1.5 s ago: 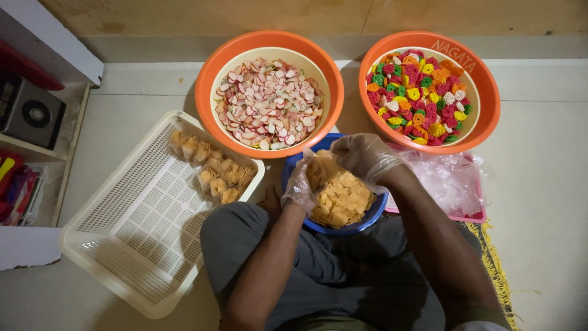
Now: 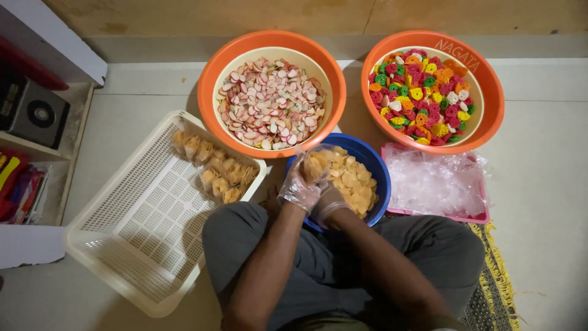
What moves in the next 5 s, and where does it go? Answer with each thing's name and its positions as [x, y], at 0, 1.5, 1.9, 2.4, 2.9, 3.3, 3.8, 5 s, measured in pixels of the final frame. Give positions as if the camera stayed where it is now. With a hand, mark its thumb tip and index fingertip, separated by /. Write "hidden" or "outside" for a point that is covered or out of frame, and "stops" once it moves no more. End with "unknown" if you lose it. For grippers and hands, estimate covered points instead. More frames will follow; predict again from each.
clear plastic bag of tan crackers: [315, 165] [316, 166] [315, 166] [313, 164] [316, 164] [322, 169] [324, 173] [344, 163]
left hand: [305, 151]/[312, 157] [305, 152]/[310, 156] [306, 150]/[310, 156] [301, 147]/[306, 155] [305, 151]/[307, 159] [318, 157]/[314, 163] [322, 157]/[324, 165] [357, 180]/[349, 156]
right hand: [304, 192]/[315, 190] [311, 206]/[314, 200] [316, 196]/[317, 191] [331, 182]/[328, 172] [353, 158]/[357, 142] [340, 150]/[344, 124] [337, 168]/[335, 135] [359, 151]/[394, 109]

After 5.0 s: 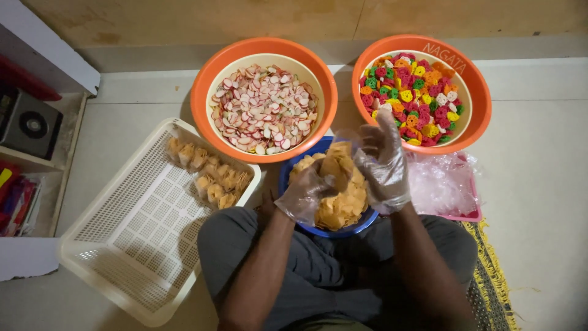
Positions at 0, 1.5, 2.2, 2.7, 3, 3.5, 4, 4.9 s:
clear plastic bag of tan crackers: [337, 165] [291, 170] [193, 176] [174, 172] [186, 175] [190, 177] [196, 175] [196, 175]
left hand: [349, 182]/[342, 158] [308, 183]/[295, 166] [194, 185]/[184, 176] [162, 168]/[157, 182] [183, 182]/[182, 180] [188, 181]/[172, 165] [174, 191]/[144, 187] [368, 176]/[360, 152]
right hand: [351, 153]/[383, 112] [276, 190]/[277, 173] [189, 190]/[181, 175] [167, 174]/[160, 166] [174, 170]/[178, 166] [197, 166]/[193, 160] [237, 162]/[236, 151] [445, 181]/[444, 168]

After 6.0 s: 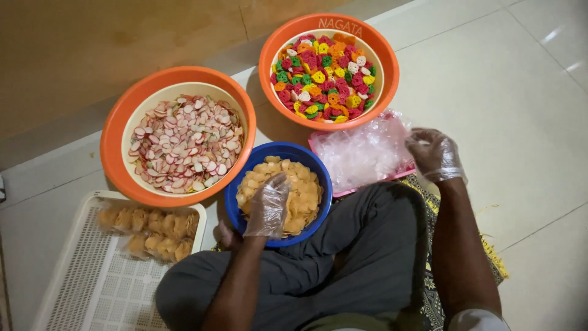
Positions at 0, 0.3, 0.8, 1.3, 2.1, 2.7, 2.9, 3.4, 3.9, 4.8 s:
clear plastic bag of tan crackers: [402, 140] [348, 155] [265, 176] [263, 174] [268, 178] [253, 177] [244, 177] [247, 177] stops
left hand: [298, 192]/[287, 172] [290, 186]/[279, 166] [255, 175]/[250, 171] [246, 175]/[245, 174] [239, 173]/[243, 177] [219, 181]/[236, 176] [218, 181]/[233, 176] [223, 181]/[234, 177] [227, 180]/[235, 177] [237, 180]/[241, 179]
right hand: [404, 141]/[407, 140] [342, 155]/[347, 147] [280, 177]/[274, 155] [271, 174]/[275, 156] [285, 168]/[286, 160] [278, 173]/[283, 166] [274, 182]/[288, 171] [267, 193]/[280, 178] [271, 193]/[275, 188] [282, 168]/[288, 161]

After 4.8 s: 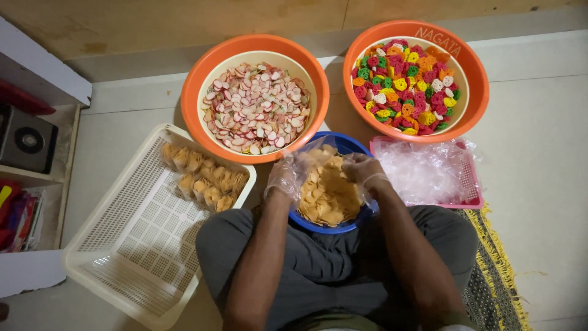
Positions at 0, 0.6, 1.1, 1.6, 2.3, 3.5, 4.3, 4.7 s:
left hand: [295, 157]/[298, 158] [293, 159]/[301, 157] [288, 162]/[297, 162] [308, 159]/[303, 162] [290, 143]/[302, 151] [284, 149]/[295, 150] [284, 151]/[295, 154] [295, 154]/[303, 162]
right hand: [341, 160]/[346, 155] [329, 139]/[333, 126] [328, 152]/[328, 140] [331, 139]/[328, 128] [334, 167]/[340, 164] [330, 183]/[333, 181] [332, 178]/[335, 169] [341, 140]/[346, 141]

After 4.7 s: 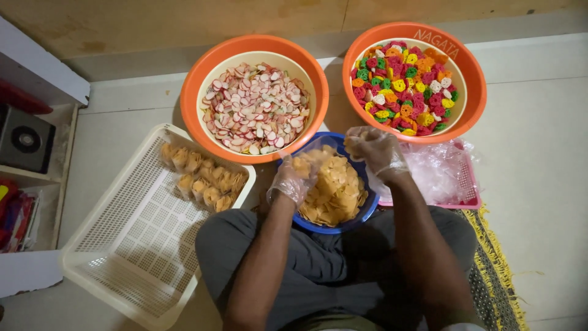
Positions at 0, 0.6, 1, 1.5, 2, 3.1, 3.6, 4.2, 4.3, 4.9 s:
handful of tan crackers: hidden hidden hidden hidden hidden hidden [319, 187] [333, 167] [339, 159] [334, 138]
left hand: [296, 154]/[303, 162] [298, 149]/[300, 164] [302, 150]/[300, 159] [305, 146]/[305, 153] [292, 148]/[296, 169] [284, 153]/[291, 158] [282, 153]/[289, 160] [283, 153]/[289, 161] [285, 154]/[290, 161] [292, 156]/[297, 163]
right hand: [342, 140]/[347, 141] [326, 153]/[326, 147] [324, 154]/[323, 148] [326, 158]/[326, 123] [341, 137]/[337, 134] [315, 192]/[316, 184] [320, 189]/[318, 183] [325, 173]/[327, 159] [329, 167]/[331, 152] [322, 147]/[326, 130]

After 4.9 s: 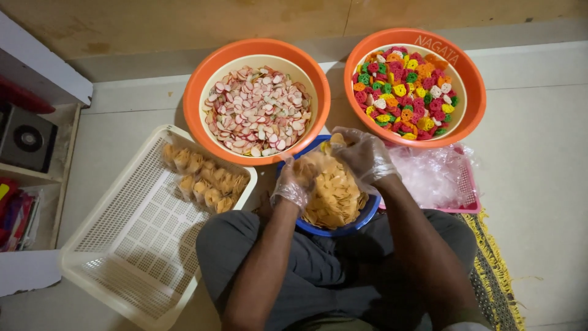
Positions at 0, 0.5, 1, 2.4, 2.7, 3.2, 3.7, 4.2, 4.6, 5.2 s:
clear plastic bag of tan crackers: [308, 168] [309, 170] [311, 169] [313, 167] [302, 161] [308, 149] [295, 157] [309, 166] [314, 167] [309, 170]
handful of tan crackers: [337, 141] [327, 153] hidden hidden hidden hidden hidden hidden hidden hidden
left hand: [294, 158]/[299, 165] [294, 153]/[302, 161] [301, 155]/[304, 162] [304, 150]/[312, 157] [288, 148]/[299, 154] [302, 150]/[302, 151] [278, 143]/[296, 146] [299, 160]/[306, 161] [304, 162]/[305, 164] [296, 161]/[301, 168]
right hand: [325, 149]/[329, 133] [320, 157]/[321, 146] [321, 155]/[321, 148] [324, 162]/[317, 154] [343, 141]/[341, 139] [309, 185]/[322, 174] [302, 196]/[317, 184] [309, 204]/[317, 186] [319, 200]/[325, 194] [345, 161]/[347, 149]

